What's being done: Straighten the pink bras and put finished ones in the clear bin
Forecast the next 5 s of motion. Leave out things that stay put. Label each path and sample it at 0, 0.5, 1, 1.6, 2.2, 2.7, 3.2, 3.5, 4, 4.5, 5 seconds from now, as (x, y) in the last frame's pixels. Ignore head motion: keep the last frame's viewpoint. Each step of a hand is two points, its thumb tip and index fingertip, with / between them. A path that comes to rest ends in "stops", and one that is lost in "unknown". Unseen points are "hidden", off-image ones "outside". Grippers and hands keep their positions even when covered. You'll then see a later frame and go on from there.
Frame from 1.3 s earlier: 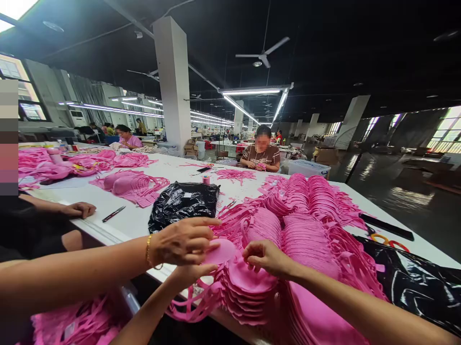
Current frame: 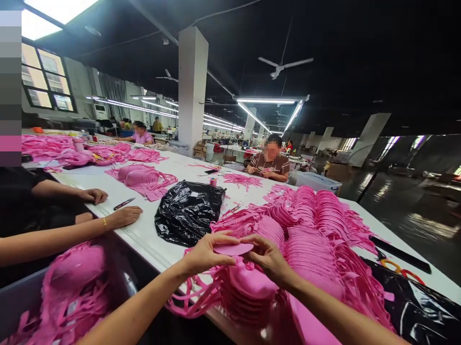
small pink oval pad: (233, 249) (231, 240) (230, 249) (234, 256) (235, 255) (238, 259) (234, 270) (232, 279) (233, 277) (231, 279) (229, 280)
stack of pink bras: (281, 302) (281, 302) (281, 302) (286, 303) (295, 306) (301, 315) (269, 330) (248, 328) outside (251, 332) (247, 329)
left hand: (238, 268)/(241, 246) (235, 248)/(239, 248) (228, 254)/(231, 264) (233, 266)/(236, 274) (237, 265)/(238, 269) (242, 270)/(239, 271) (233, 277)/(235, 278) (232, 286)/(233, 284) (231, 281)/(232, 279) (225, 282)/(226, 279) (229, 287)/(226, 283)
right hand: (242, 258)/(240, 249) (244, 266)/(241, 263) (244, 269)/(240, 270) (246, 273)/(239, 276) (245, 261)/(243, 268) (246, 267)/(243, 272) (243, 274)/(241, 278) (242, 285)/(240, 283) (247, 307)/(239, 307) (242, 314)/(233, 303) (242, 311)/(233, 301)

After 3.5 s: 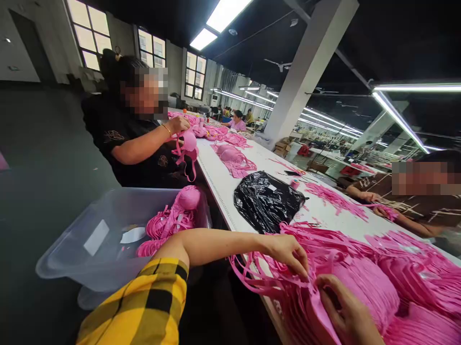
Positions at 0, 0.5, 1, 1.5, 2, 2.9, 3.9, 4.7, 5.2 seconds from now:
small pink oval pad: (306, 271) (308, 271) (304, 270) (300, 270) (302, 272) (307, 267) (314, 264) (305, 260) (324, 269)
stack of pink bras: (324, 321) outside (321, 325) (314, 319) (320, 324) outside outside (332, 296) outside
left hand: (304, 277)/(305, 276) (304, 272)/(306, 272) (296, 268)/(298, 267) (300, 276)/(294, 269) (293, 272)/(295, 271) (303, 269)/(308, 275) (310, 272)/(309, 273) (307, 275)/(305, 273) (319, 275)/(315, 278)
right hand: (314, 284)/(310, 281) (319, 306)/(306, 298) (303, 306)/(292, 291) (303, 304)/(291, 290) (305, 307)/(293, 290) (313, 286)/(302, 279) (319, 272)/(319, 280) (313, 270)/(313, 280) (327, 279)/(325, 279)

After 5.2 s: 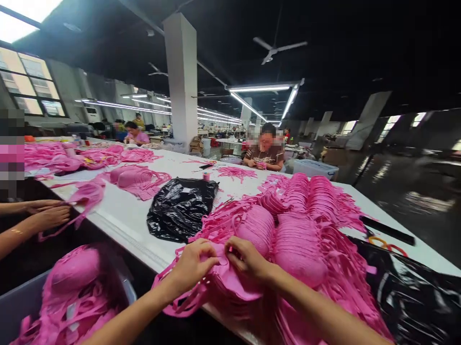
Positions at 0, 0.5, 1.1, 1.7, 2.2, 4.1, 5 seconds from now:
small pink oval pad: (218, 252) (217, 254) (216, 258) (216, 255) (211, 267) hidden outside
stack of pink bras: (268, 297) (259, 304) (264, 306) (265, 302) (258, 302) outside outside
right hand: (225, 256)/(222, 259) (233, 266)/(227, 265) (233, 270)/(226, 273) (227, 269)/(223, 271) (237, 274)/(225, 270) outside outside

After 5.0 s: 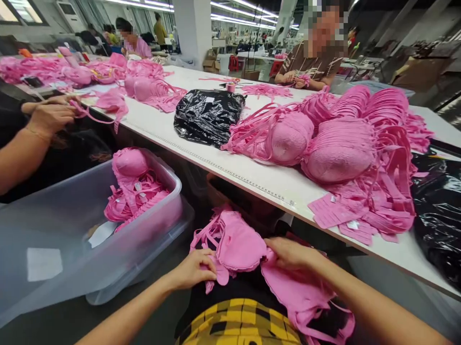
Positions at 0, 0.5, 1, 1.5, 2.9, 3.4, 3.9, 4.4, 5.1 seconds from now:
small pink oval pad: (220, 272) (216, 227) (229, 225) (232, 220) (230, 222) (229, 224) (229, 229) (230, 233) (227, 235)
stack of pink bras: (265, 265) (260, 256) (262, 255) (263, 251) (260, 253) (261, 252) stops
left hand: (220, 281)/(218, 283) (215, 234)/(217, 236) (227, 227)/(227, 231) (232, 228)/(229, 230) (224, 222)/(228, 227) (228, 228)/(232, 228) (229, 238)/(231, 236) (225, 240)/(229, 239) (229, 238)/(234, 231)
right hand: (278, 267)/(261, 253) (235, 239)/(229, 237) (230, 234)/(228, 220) (234, 226)/(235, 228) (233, 224)/(231, 229) (235, 228)/(233, 232) (235, 231)/(235, 236) stops

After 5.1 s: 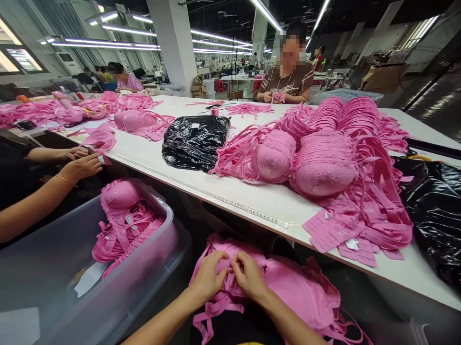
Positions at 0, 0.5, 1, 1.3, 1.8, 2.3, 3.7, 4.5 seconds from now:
left hand: (226, 269)/(231, 260) (222, 276)/(229, 268) (216, 271)/(228, 269) (225, 265)/(233, 265) (225, 270)/(231, 272) (225, 274)/(230, 263) (229, 271)/(235, 263) (229, 275)/(231, 284)

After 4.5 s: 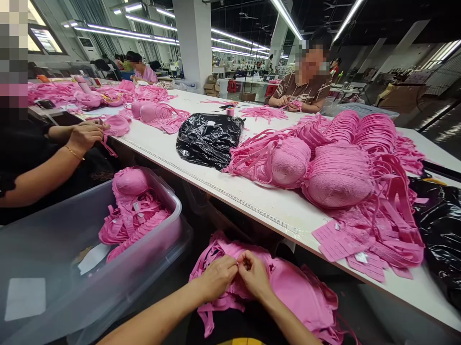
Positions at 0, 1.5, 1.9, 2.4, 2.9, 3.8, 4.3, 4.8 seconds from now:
left hand: (235, 271)/(236, 279) (236, 266)/(238, 259) (235, 264)/(240, 264) (235, 269)/(242, 269) (242, 266)/(243, 261) (248, 260)/(243, 260) (241, 260)/(240, 262) (231, 277)/(241, 270)
right hand: (242, 267)/(240, 265) (243, 260)/(240, 261) (241, 262)/(238, 263) (243, 265)/(237, 264) (246, 257)/(242, 255) (248, 256)/(251, 256) (243, 257)/(244, 258) (240, 266)/(242, 261)

